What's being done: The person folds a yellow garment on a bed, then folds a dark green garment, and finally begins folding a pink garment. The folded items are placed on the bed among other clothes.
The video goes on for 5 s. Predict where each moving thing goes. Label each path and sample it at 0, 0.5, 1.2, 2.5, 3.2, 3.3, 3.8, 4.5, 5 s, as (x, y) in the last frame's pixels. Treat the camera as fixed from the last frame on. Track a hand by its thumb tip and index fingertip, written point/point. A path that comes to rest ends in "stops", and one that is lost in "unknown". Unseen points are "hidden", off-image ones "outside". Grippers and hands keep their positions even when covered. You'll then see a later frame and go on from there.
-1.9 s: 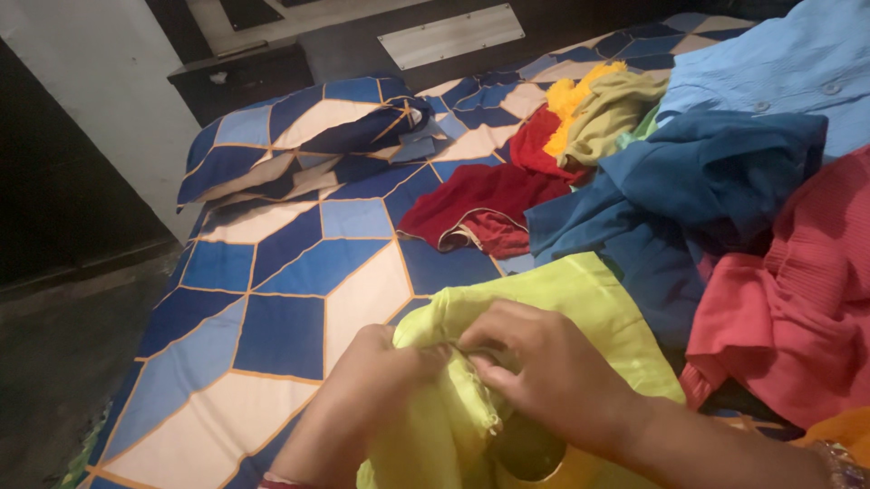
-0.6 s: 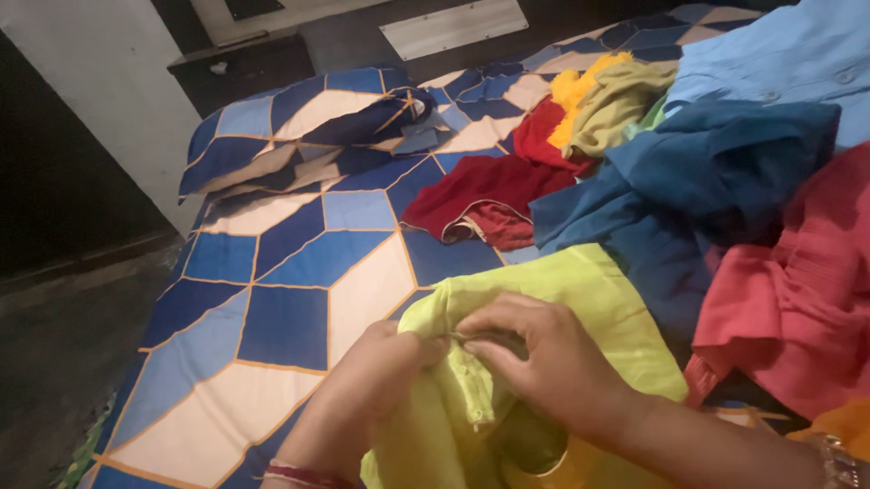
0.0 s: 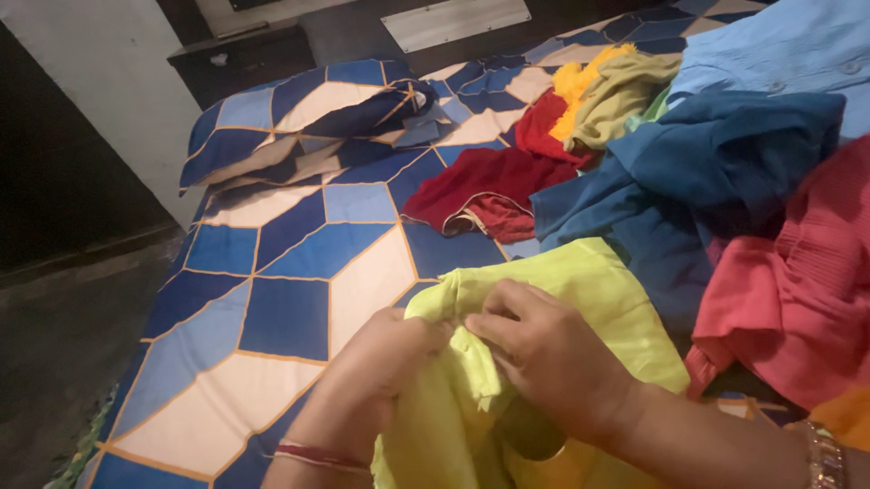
yellow blouse: (492, 387) (497, 370) (494, 376) (493, 389) (497, 379) (501, 380) (502, 379) (500, 371) (505, 373)
left hand: (444, 326)/(455, 342) (459, 353)/(475, 347) (449, 332)/(461, 317) (431, 333)/(446, 325) (453, 343)/(467, 347) (458, 348)/(474, 349) (438, 329)/(453, 302) (440, 324)/(458, 319) (436, 338)/(458, 334)
right hand: (487, 346)/(469, 324) (502, 331)/(484, 304) (484, 347)/(472, 329) (482, 359)/(460, 340) (497, 341)/(480, 325) (499, 338)/(481, 320) (514, 351)/(465, 320) (483, 332)/(474, 318) (486, 339)/(470, 329)

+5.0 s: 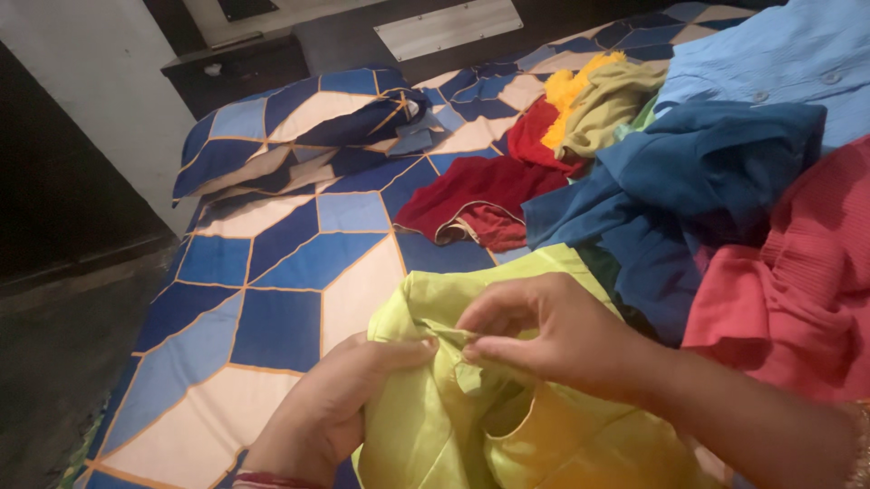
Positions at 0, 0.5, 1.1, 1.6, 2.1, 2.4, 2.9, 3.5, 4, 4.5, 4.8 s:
yellow blouse: (496, 384) (496, 387) (496, 389) (491, 389) (487, 383) (510, 367) (614, 308) (550, 190) (544, 144) (446, 112) (400, 156)
left hand: (426, 349)/(449, 344) (441, 349)/(454, 336) (431, 344)/(444, 338) (414, 344)/(424, 340) (443, 347)/(457, 348) (480, 358)/(481, 340) (511, 308)/(572, 182) (163, 112)/(162, 50) (12, 284)/outside outside outside
right hand: (476, 350)/(461, 339) (468, 350)/(461, 343) (472, 345)/(457, 338) (478, 356)/(452, 340) (481, 357)/(466, 342) (540, 312)/(485, 266) outside/(514, 108) (867, 248)/(780, 231) outside outside outside

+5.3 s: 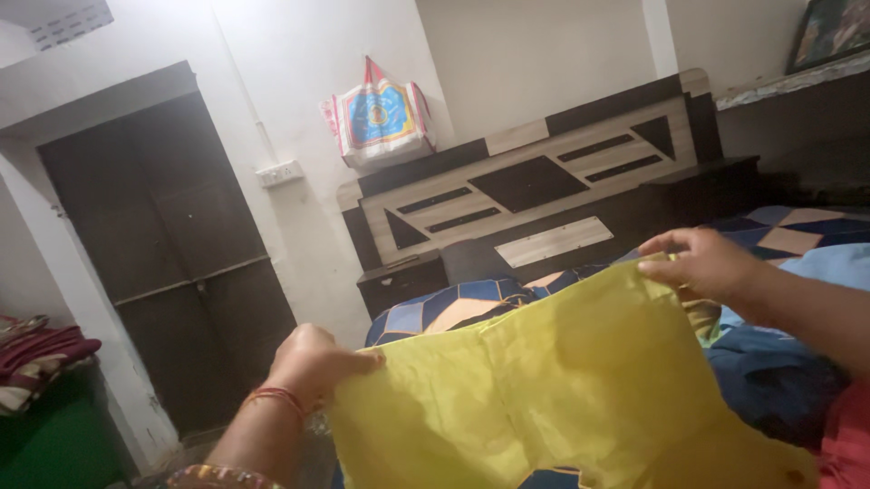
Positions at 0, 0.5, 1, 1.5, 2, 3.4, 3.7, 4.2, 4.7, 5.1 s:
yellow blouse: (530, 394) (526, 417) (534, 399) (566, 430) (564, 418) (574, 425) (521, 429) (500, 378) outside (538, 486)
left hand: (376, 362)/(336, 373) (382, 344)/(361, 359) (393, 336)/(366, 361) (510, 290)/(483, 297) (510, 349)/(487, 277) (456, 455)/(445, 452) (438, 429)/(427, 425) (427, 410)/(424, 410) (451, 424)/(443, 419) (463, 397)/(459, 386)
right hand: (638, 266)/(634, 259) (614, 334)/(615, 347) (621, 295)/(607, 304) (504, 310)/(502, 308) (493, 302)/(483, 287) (604, 369)/(606, 368) (575, 363)/(567, 363) (587, 358)/(564, 324) outside outside

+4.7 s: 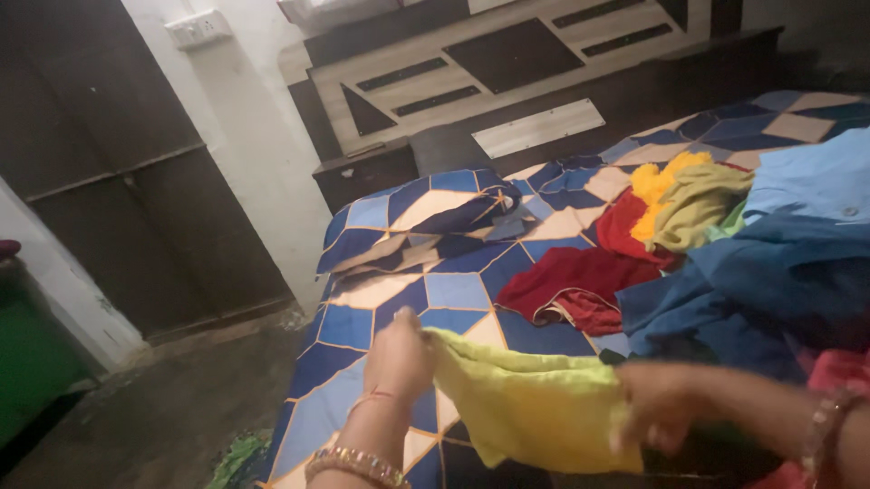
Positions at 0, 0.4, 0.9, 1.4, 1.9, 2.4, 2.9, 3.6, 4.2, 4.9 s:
yellow blouse: (537, 405) (523, 397) (466, 280) (518, 359) (495, 405) (508, 407) (449, 149) (559, 407) (564, 426) (562, 429)
left hand: (423, 336)/(414, 330) (438, 306)/(433, 293) (368, 264)/(355, 242) (384, 360)/(363, 347) (442, 299)/(432, 286) (416, 371)/(407, 350) (356, 201)/(317, 150) outside (489, 477)/(426, 459) (451, 460)/(440, 463)
right hand: (624, 445)/(610, 416) outside/(581, 454) (492, 233)/(489, 230) (611, 273)/(626, 274) (506, 396)/(484, 314) (580, 386)/(596, 389) (531, 192)/(497, 138) (683, 447)/(630, 414) outside/(570, 456) outside/(591, 464)

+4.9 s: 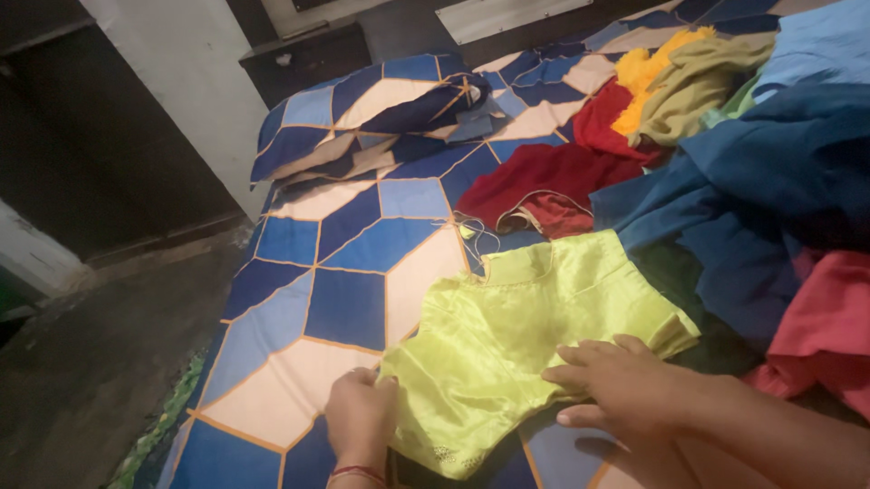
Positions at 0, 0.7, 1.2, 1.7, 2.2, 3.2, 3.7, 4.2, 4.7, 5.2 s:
yellow blouse: (517, 340) (516, 335) (566, 318) (559, 308) (547, 316) (554, 343) (552, 337) (558, 317) (541, 336) (554, 308)
left hand: (391, 379)/(381, 382) (387, 379)/(374, 379) (505, 322)/(462, 293) (569, 385)/(537, 339) (492, 363)/(465, 333) (499, 376)/(475, 323) (496, 370)/(474, 317) (498, 382)/(474, 322) (489, 356)/(478, 331) (531, 347)/(540, 306)
right hand: (566, 426)/(547, 375) (561, 394)/(539, 373) (572, 450)/(575, 433) (588, 392)/(558, 370) (577, 384)/(557, 376) (505, 285)/(485, 286) (504, 264)/(500, 257) (543, 104)/(553, 124) (504, 238)/(490, 254) (593, 316)/(560, 288)

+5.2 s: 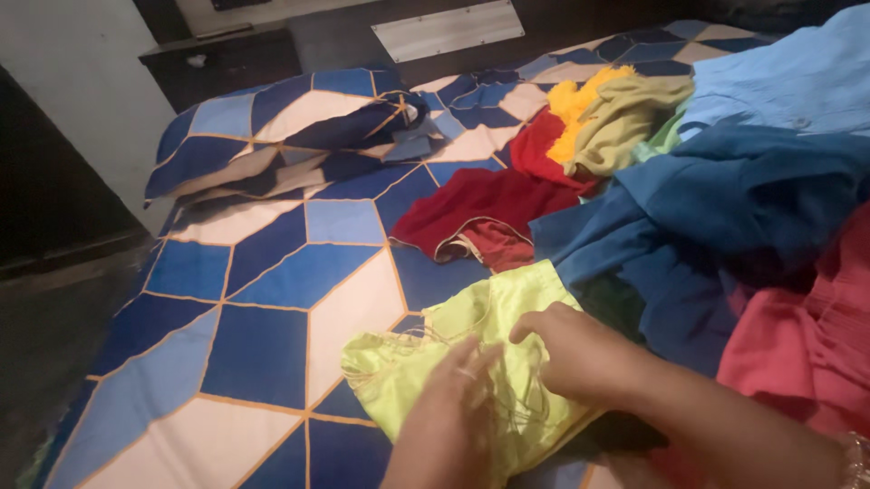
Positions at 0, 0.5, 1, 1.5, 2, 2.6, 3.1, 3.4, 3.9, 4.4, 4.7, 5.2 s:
yellow blouse: (506, 356) (493, 375) (491, 367) (482, 372) (461, 319) (437, 355) (456, 410) (462, 417) (461, 421) (477, 415) (500, 375) outside
left hand: (481, 405)/(492, 355) (429, 379)/(391, 354) (428, 388)/(420, 392) (439, 378)/(436, 370) (421, 337)/(453, 337) (411, 349)/(436, 335) (438, 400)/(407, 386) (444, 386)/(438, 367) (461, 389)/(419, 349) (458, 388)/(387, 349) (477, 340)/(445, 319) outside
right hand: (548, 364)/(512, 332) (540, 332)/(541, 300) (546, 358)/(586, 313) (532, 338)/(517, 303) (451, 406)/(431, 362) (447, 333)/(461, 276) (443, 402)/(431, 342) (451, 418)/(435, 351) (463, 416)/(449, 336) (474, 401)/(456, 384) (503, 372)/(466, 328) outside

